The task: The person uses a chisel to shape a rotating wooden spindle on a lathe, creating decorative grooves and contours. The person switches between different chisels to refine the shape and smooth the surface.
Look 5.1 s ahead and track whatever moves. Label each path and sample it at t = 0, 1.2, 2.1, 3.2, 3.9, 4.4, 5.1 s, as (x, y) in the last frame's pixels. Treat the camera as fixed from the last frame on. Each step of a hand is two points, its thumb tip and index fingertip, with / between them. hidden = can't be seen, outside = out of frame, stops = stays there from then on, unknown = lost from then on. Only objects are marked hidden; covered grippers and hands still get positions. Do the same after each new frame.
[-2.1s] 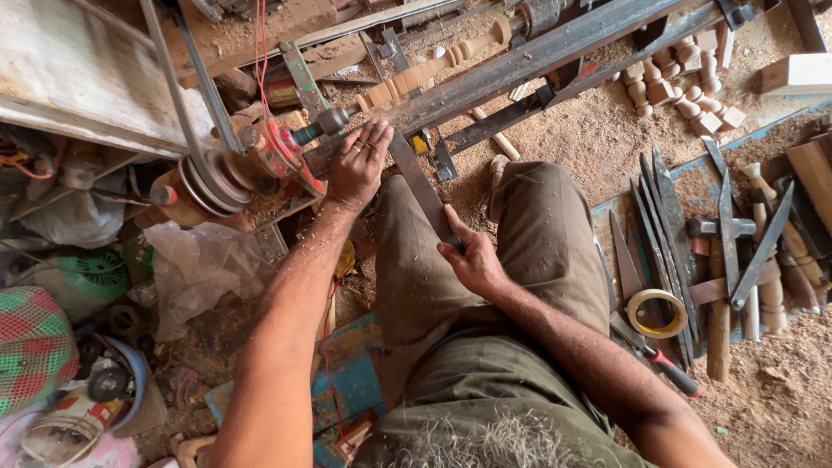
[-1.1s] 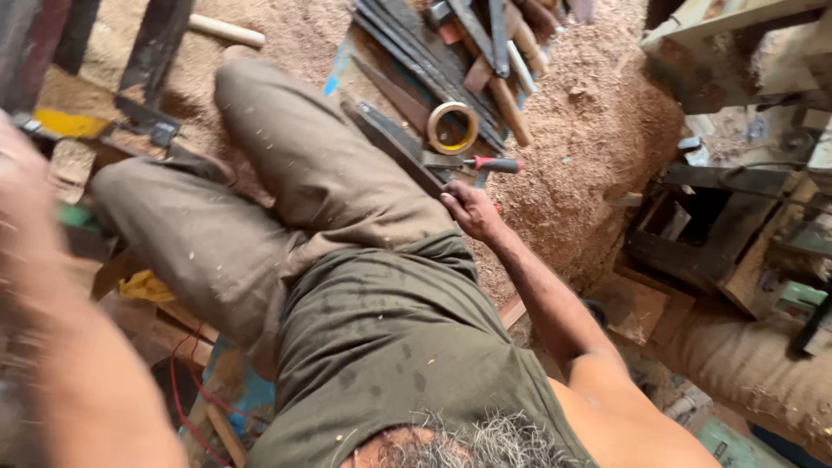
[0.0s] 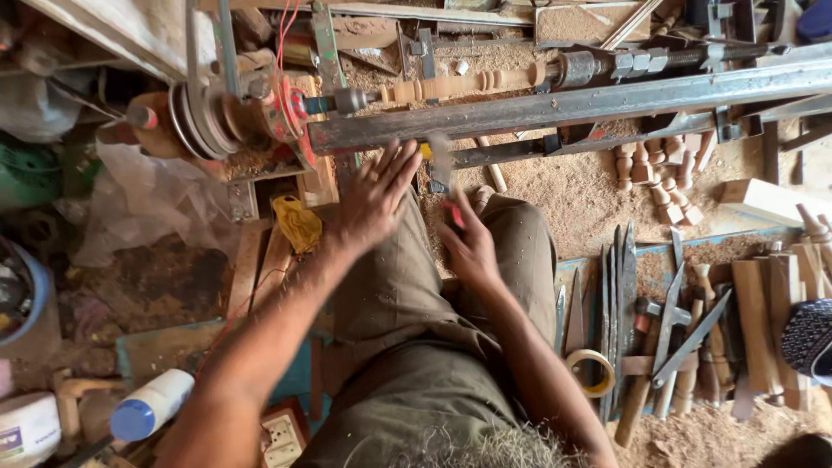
red and black handled chisel: (451, 202) (410, 93) (436, 95) (498, 71) (520, 67) (538, 61) (555, 72)
left hand: (411, 189)/(416, 153) (395, 138)/(409, 113) (397, 126)/(419, 110) (428, 125)/(445, 103) (442, 124)/(457, 99) (447, 122)/(461, 99) (457, 111)/(475, 94)
right hand: (439, 224)/(458, 180) (401, 179)/(410, 148) (409, 177)/(421, 147) (433, 164)/(443, 135) (449, 162)/(455, 135) (459, 158)/(463, 131) (475, 158)/(476, 129)

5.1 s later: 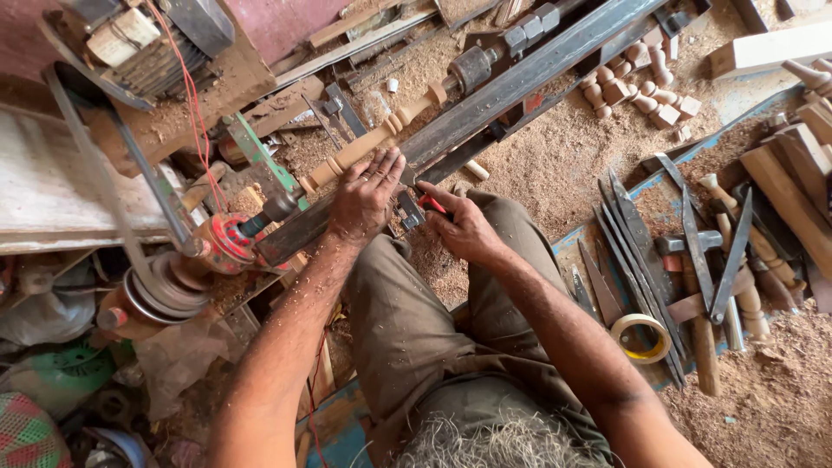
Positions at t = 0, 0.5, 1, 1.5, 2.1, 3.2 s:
red and black handled chisel: (425, 200) (473, 177) (475, 161) (479, 156) (480, 155) (482, 163)
left hand: (392, 180)/(400, 157) (442, 152)/(447, 135) (448, 145)/(451, 123) (453, 138)/(457, 117) (453, 137)/(458, 113) (464, 150)/(469, 130)
right hand: (430, 216)/(419, 186) (472, 190)/(463, 158) (475, 174)/(468, 144) (478, 171)/(473, 143) (481, 171)/(476, 141) (482, 178)/(477, 150)

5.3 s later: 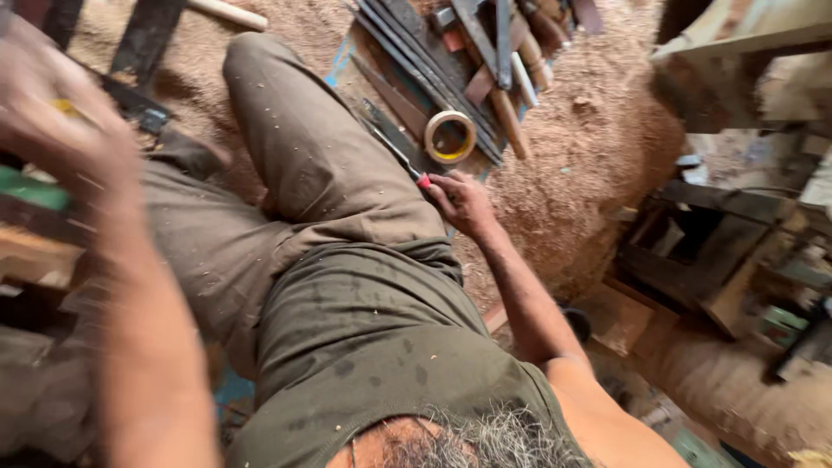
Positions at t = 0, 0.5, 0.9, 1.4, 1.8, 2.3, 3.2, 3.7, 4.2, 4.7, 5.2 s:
red and black handled chisel: (419, 177) (446, 195) (446, 195) (446, 195) (446, 195) hidden hidden hidden hidden hidden hidden
teal-bladed chisel with pale handle: (521, 75) (521, 75) (512, 74) (507, 69) (460, 128) (324, 177) (275, 165) (303, 153) outside outside outside
left hand: (123, 89)/(110, 67) (189, 222)/(178, 209) (180, 214)/(173, 198) (194, 162)/(180, 153) (267, 106)/(259, 86) (249, 152)/(251, 149) (195, 141)/(181, 126) (162, 115)/(147, 129) (74, 36)/outside (20, 10)/outside outside
right hand: (429, 185)/(431, 176) (461, 88)/(459, 74) (527, 83)/(527, 85) (532, 67)/(542, 40) (498, 157)/(489, 142) (373, 202)/(356, 190) (306, 187)/(281, 148) (300, 156)/(267, 130) outside outside outside

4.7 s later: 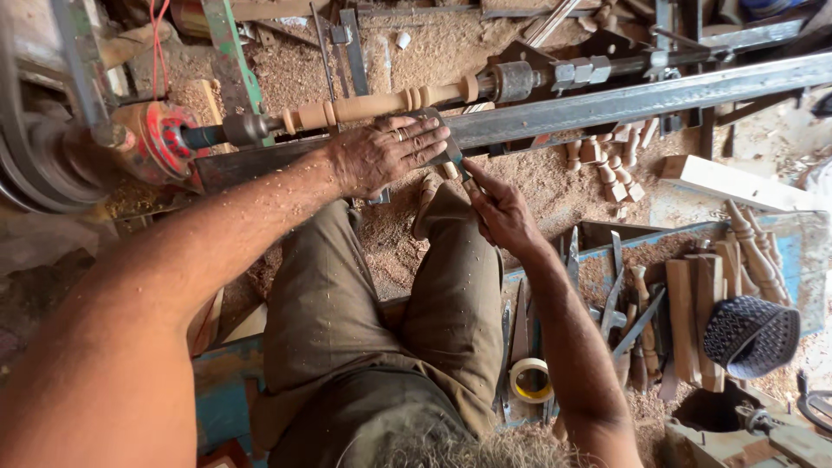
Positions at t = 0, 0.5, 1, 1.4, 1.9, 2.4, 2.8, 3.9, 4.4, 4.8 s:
teal-bladed chisel with pale handle: (456, 159) (439, 158) (414, 163) (413, 162) (424, 162) (439, 156) (453, 152) (440, 151) (413, 166) (403, 170)
left hand: (391, 174)/(448, 140) (396, 165)/(436, 138) (410, 151)/(422, 134) (400, 147)/(428, 132) (381, 149)/(430, 129) (381, 156)/(433, 129) (394, 147)/(438, 127) (392, 145)/(429, 127) (405, 147)/(420, 130) (403, 151)/(416, 136)
right hand: (471, 190)/(465, 161) (443, 196)/(444, 168) (398, 196)/(416, 167) (401, 197)/(416, 167) (420, 195)/(426, 167) (446, 193)/(445, 164) (465, 182)/(458, 154) (456, 184)/(450, 157) (411, 197)/(419, 167) (394, 200)/(409, 171)

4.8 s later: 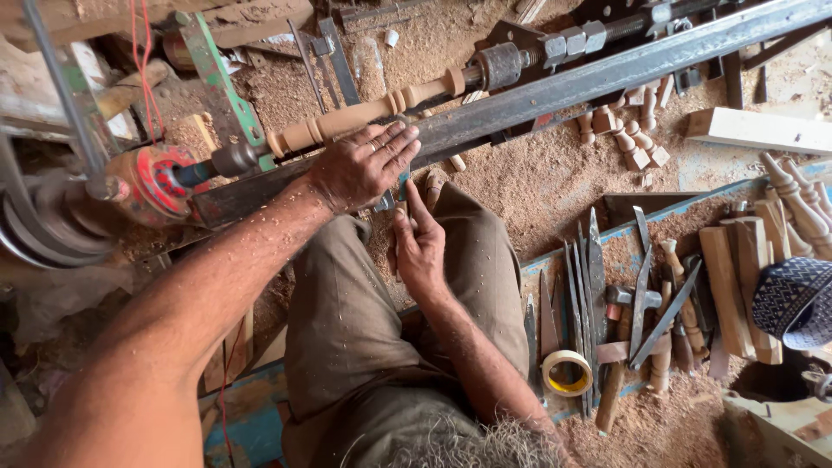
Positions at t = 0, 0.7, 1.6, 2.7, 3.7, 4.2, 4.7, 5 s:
teal-bladed chisel with pale handle: (404, 182) (402, 181) (437, 168) (440, 147) (409, 169) (435, 154) (436, 161) (398, 178)
right hand: (400, 214)/(412, 181) (398, 219)/(406, 188) (430, 198)/(424, 152) (463, 176)/(453, 150) (407, 201)/(410, 173) (452, 183)/(441, 159) (454, 192)/(454, 162) (395, 221)/(409, 186)

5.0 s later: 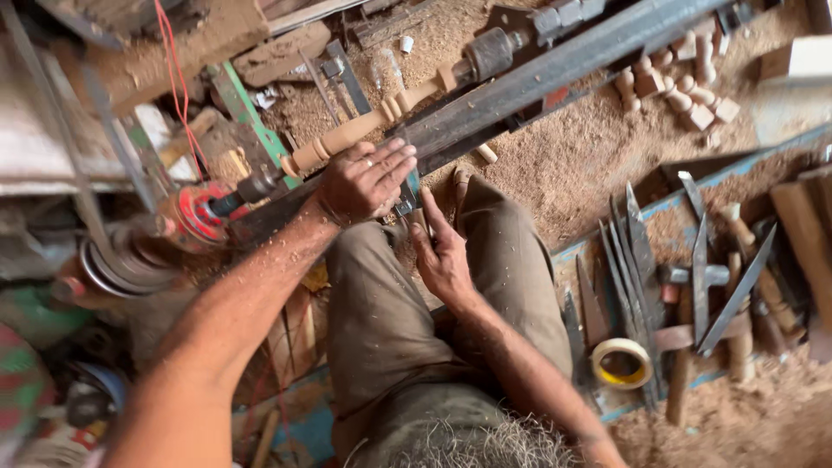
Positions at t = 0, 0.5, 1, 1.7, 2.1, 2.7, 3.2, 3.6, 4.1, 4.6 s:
teal-bladed chisel with pale handle: (413, 182) (406, 179) (428, 160) (420, 171) (401, 189) (394, 206) (387, 190) (382, 190) (371, 210) (370, 207)
left hand: (402, 174)/(409, 158) (391, 176)/(400, 155) (400, 180)/(416, 144) (407, 175)/(412, 151) (399, 173)/(402, 161) (350, 217)/(380, 188) (354, 191)/(373, 175) (354, 194)/(365, 175) (357, 195)/(351, 184) (355, 197)/(357, 184)
right hand: (414, 224)/(426, 188) (408, 222)/(416, 186) (450, 199)/(441, 167) (433, 217)/(433, 183) (395, 233)/(408, 194) (425, 237)/(413, 203) (409, 221)/(402, 193) (409, 221)/(401, 193) (372, 246)/(374, 212) (377, 240)/(377, 210)

